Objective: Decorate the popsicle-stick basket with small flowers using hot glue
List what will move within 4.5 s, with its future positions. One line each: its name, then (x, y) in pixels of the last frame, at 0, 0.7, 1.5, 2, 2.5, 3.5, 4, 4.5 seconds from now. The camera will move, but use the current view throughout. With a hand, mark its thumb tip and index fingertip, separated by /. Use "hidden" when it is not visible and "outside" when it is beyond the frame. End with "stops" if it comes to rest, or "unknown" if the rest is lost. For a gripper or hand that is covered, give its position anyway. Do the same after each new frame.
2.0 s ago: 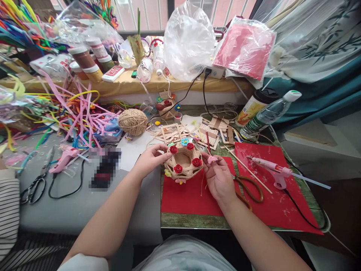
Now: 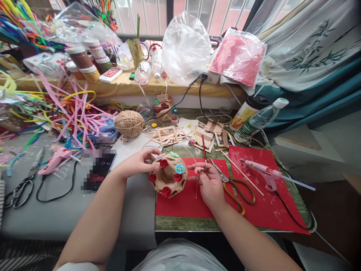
popsicle-stick basket with flowers: (169, 175) (176, 174) (176, 174) (176, 175) (177, 174) (171, 168) (166, 170) (162, 167)
left hand: (159, 168)/(161, 156) (161, 157)/(165, 152) (161, 161)/(167, 152) (163, 162)/(167, 153) (163, 162)/(168, 153) (163, 165)/(153, 165) (162, 162)/(156, 158) (157, 158)/(154, 151)

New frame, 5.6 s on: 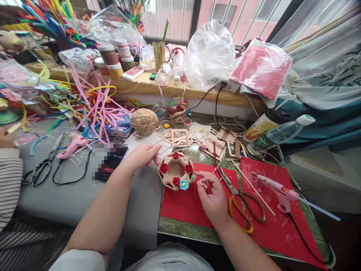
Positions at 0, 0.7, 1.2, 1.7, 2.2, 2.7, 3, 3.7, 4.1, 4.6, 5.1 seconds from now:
popsicle-stick basket with flowers: (177, 171) (184, 161) (188, 158) stops
pink crocheted flower: (204, 183) (208, 181) (204, 187) (198, 182) (184, 162) (181, 162) (178, 164) (192, 179) (193, 178) stops
yellow-handled scissors: (238, 198) (238, 198) (238, 198) (238, 198) (238, 198) (242, 201) (256, 222) (207, 215) (208, 213) (206, 212) (204, 211)
left hand: (164, 145)/(156, 158) (173, 151)/(173, 150) (198, 209)/(199, 193) (195, 186)/(204, 176) (184, 169)/(184, 158) (181, 165)/(180, 158) (178, 166)/(176, 159) (188, 182)/(194, 176) (190, 181)/(194, 176) (188, 179)/(192, 174) (189, 180)/(195, 176)
right hand: (200, 184)/(202, 184) (203, 178)/(203, 180) (199, 197)/(206, 178) (198, 197)/(205, 174) (246, 211)/(241, 199) (249, 219)/(253, 205) (237, 229)/(238, 213) (200, 244)/(194, 220) (198, 230)/(193, 216) unknown

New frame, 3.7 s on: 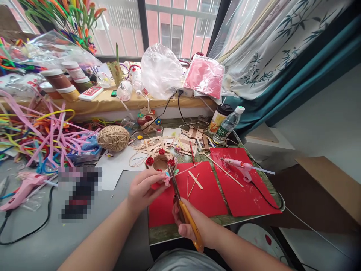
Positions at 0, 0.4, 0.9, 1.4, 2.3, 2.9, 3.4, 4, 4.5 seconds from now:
pink crocheted flower: (167, 181) (167, 179) (167, 178) (167, 178) (161, 176) (161, 174) (166, 176) (172, 184) (173, 184)
yellow-handled scissors: (182, 206) (181, 204) (180, 204) (180, 204) (215, 182) stops
pink hot glue gun: (240, 166) (240, 166) (240, 166) (240, 166) (240, 166) (248, 166) (232, 176) (206, 191) (204, 192)
left hand: (165, 184)/(166, 177) (166, 183)/(167, 177) (164, 182)/(165, 176) (165, 182)/(168, 177) (162, 177)/(163, 171) (160, 177)/(160, 168) (166, 181)/(165, 174) (172, 188)/(172, 182) (172, 188)/(172, 182)
right hand: (181, 234)/(178, 217) (177, 222)/(176, 214) unknown

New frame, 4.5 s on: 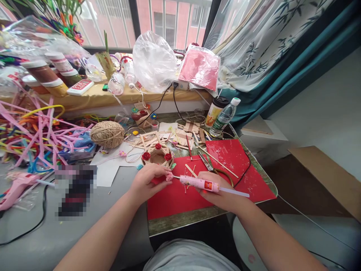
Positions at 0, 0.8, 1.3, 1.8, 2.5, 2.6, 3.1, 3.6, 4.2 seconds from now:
popsicle-stick basket with flowers: (157, 156) (157, 156) (157, 156) (157, 156) (157, 156) (157, 156) (157, 156) (159, 163) (165, 164)
pink crocheted flower: (169, 177) (170, 178) (152, 167) (162, 178) (169, 177) (170, 175) (179, 174) (186, 163) (187, 163)
pink hot glue gun: (201, 184) (202, 182) hidden hidden (232, 158) stops
left hand: (169, 181)/(169, 175) (168, 183)/(168, 175) (155, 173)/(150, 164) (164, 183)/(161, 177) (168, 182)/(170, 178) (168, 183)/(171, 178) (130, 150)/(134, 148) (139, 154)/(142, 158) (149, 160)/(153, 153)

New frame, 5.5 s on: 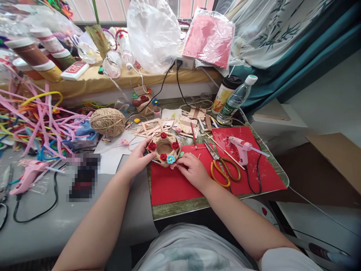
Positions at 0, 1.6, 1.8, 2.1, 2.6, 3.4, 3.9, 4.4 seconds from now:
pink crocheted flower: (173, 165) (172, 165) (173, 165) (172, 166) (172, 165) (173, 164) (164, 152) (160, 157)
right hand: (176, 165)/(173, 167) (174, 169)/(174, 172) (174, 167)/(174, 170) (173, 166)/(175, 171) (174, 167)/(176, 172) (185, 165)/(185, 146) (181, 163)/(187, 141) (179, 167)/(179, 150)

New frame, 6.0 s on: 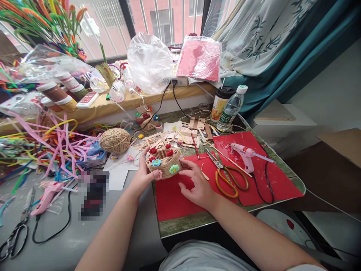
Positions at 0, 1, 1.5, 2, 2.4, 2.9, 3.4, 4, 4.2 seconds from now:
popsicle-stick basket with flowers: (164, 161) (158, 168) (160, 160) (170, 161) stops
pink crocheted flower: (157, 174) (139, 181) (157, 175) (174, 177) stops
small blue crocheted flower with yarn tail: hidden hidden hidden hidden hidden (145, 171) (171, 207) (172, 201) (169, 196)
left hand: (159, 170)/(149, 147) (139, 160)/(151, 151) (146, 159)/(145, 145) (154, 160)/(157, 151) (130, 155)/(139, 158) (133, 154)/(140, 152) (161, 187)/(162, 184) (172, 213)/(172, 194) (171, 204)/(171, 193)
right hand: (182, 184)/(179, 173) (178, 206)/(169, 205) (181, 183)/(178, 176) unknown

